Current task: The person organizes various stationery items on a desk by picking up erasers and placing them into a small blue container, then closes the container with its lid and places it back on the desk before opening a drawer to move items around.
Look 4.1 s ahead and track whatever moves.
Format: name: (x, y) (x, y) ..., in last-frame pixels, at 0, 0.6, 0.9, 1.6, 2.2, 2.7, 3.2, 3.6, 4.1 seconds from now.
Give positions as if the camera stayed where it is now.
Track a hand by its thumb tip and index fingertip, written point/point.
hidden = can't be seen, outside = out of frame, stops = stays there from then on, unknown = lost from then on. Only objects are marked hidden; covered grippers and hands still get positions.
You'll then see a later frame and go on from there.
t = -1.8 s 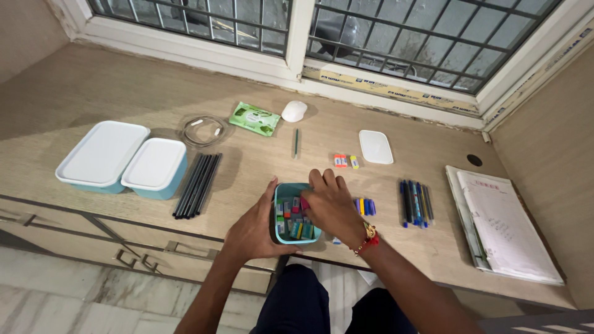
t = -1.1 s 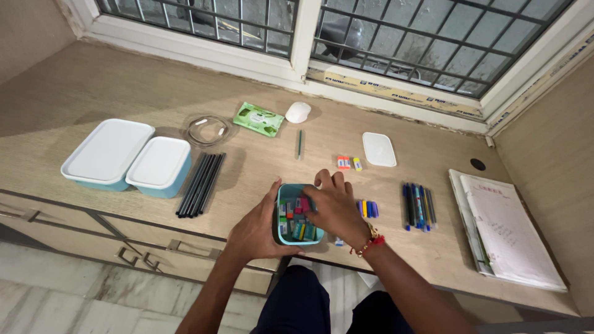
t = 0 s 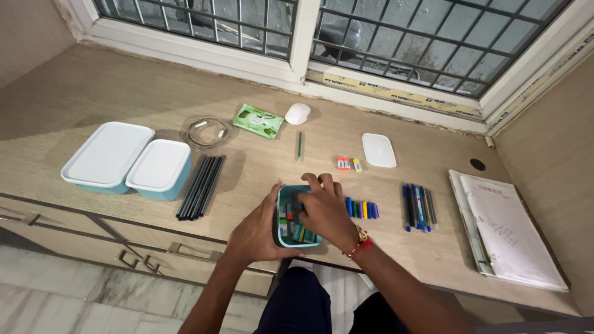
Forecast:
white eraser with blue sleeve: (339, 242) (339, 242) (339, 242) (339, 242) (339, 242) (344, 216) hidden hidden hidden
right hand: (303, 215)/(300, 202) (319, 200)/(313, 191) (306, 235)/(298, 223) (319, 218)/(302, 212) (353, 223)/(355, 210) (342, 228)/(339, 205) (307, 221)/(290, 217) (308, 225)/(289, 218) (315, 227)/(294, 222)

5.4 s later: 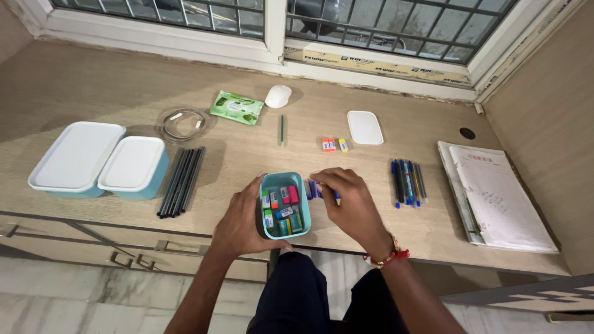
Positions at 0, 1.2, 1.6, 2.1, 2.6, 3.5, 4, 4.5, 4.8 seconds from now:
right hand: (323, 188)/(315, 177) (328, 150)/(321, 139) (321, 148)/(317, 129) (281, 202)/(279, 196) (276, 218)/(268, 198) (277, 218)/(270, 189) (276, 215)/(272, 193) (280, 223)/(279, 213) (279, 224)/(276, 214)

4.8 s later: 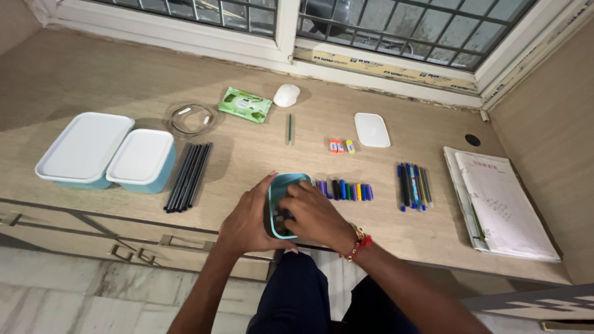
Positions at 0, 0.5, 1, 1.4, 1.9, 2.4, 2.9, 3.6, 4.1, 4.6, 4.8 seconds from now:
white eraser with yellow sleeve: hidden hidden hidden hidden hidden hidden hidden hidden (290, 204) (281, 191) (281, 192)
right hand: (287, 224)/(284, 213) (281, 224)/(284, 217) (284, 217)/(281, 215) (282, 212)/(281, 205) (296, 230)/(287, 217) (288, 224)/(281, 216) (287, 216)/(284, 211) (300, 231)/(287, 221) (299, 205)/(292, 195) (291, 190)/(287, 187) (293, 195)/(287, 188)

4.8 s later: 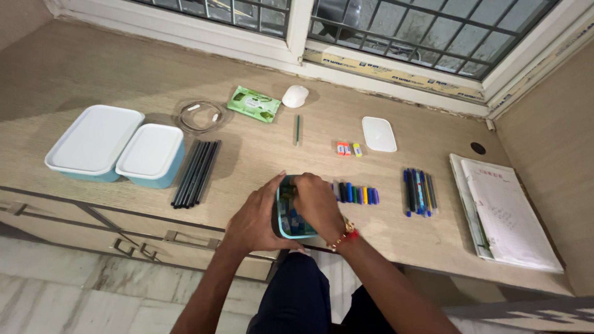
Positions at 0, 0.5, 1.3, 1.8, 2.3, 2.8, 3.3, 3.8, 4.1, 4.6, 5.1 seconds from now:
right hand: (301, 195)/(295, 189) (299, 197)/(291, 193) (310, 229)/(304, 216) (293, 190)/(296, 187) (301, 193)/(295, 188) (300, 222)/(294, 213) (295, 223)/(289, 218) (292, 219)/(289, 212) (322, 183)/(319, 176) (306, 222)/(299, 213) (311, 222)/(296, 213)

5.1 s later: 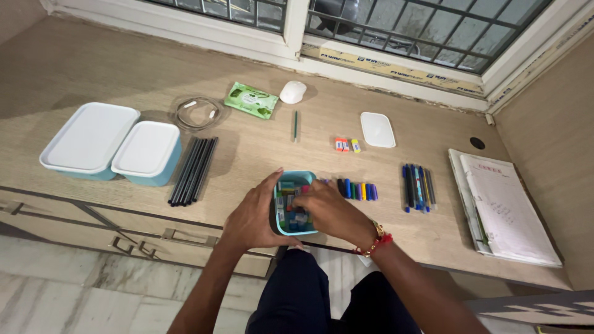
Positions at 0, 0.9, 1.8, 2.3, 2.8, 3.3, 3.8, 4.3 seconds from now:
right hand: (309, 219)/(294, 210) (313, 218)/(301, 202) (312, 211)/(302, 198) (319, 203)/(308, 187) (318, 208)/(305, 192) (313, 204)/(301, 187) (312, 205)/(295, 187) (307, 205)/(294, 192)

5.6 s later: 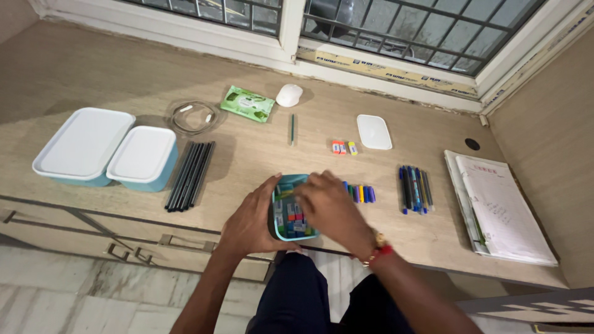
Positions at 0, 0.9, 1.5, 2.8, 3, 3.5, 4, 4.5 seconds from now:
white eraser with orange sleeve: (336, 148) (335, 151) (307, 181) (296, 193) stops
white eraser with orange sleeve: (342, 148) (340, 149) (314, 182) (314, 183) (304, 192) (302, 197) hidden hidden
right hand: (305, 200)/(299, 193) (340, 155)/(331, 147) (308, 193)/(306, 169) (312, 193)/(317, 174) (306, 200)/(302, 186) (303, 207)/(298, 188) (302, 222)/(292, 207) (305, 198)/(305, 186)

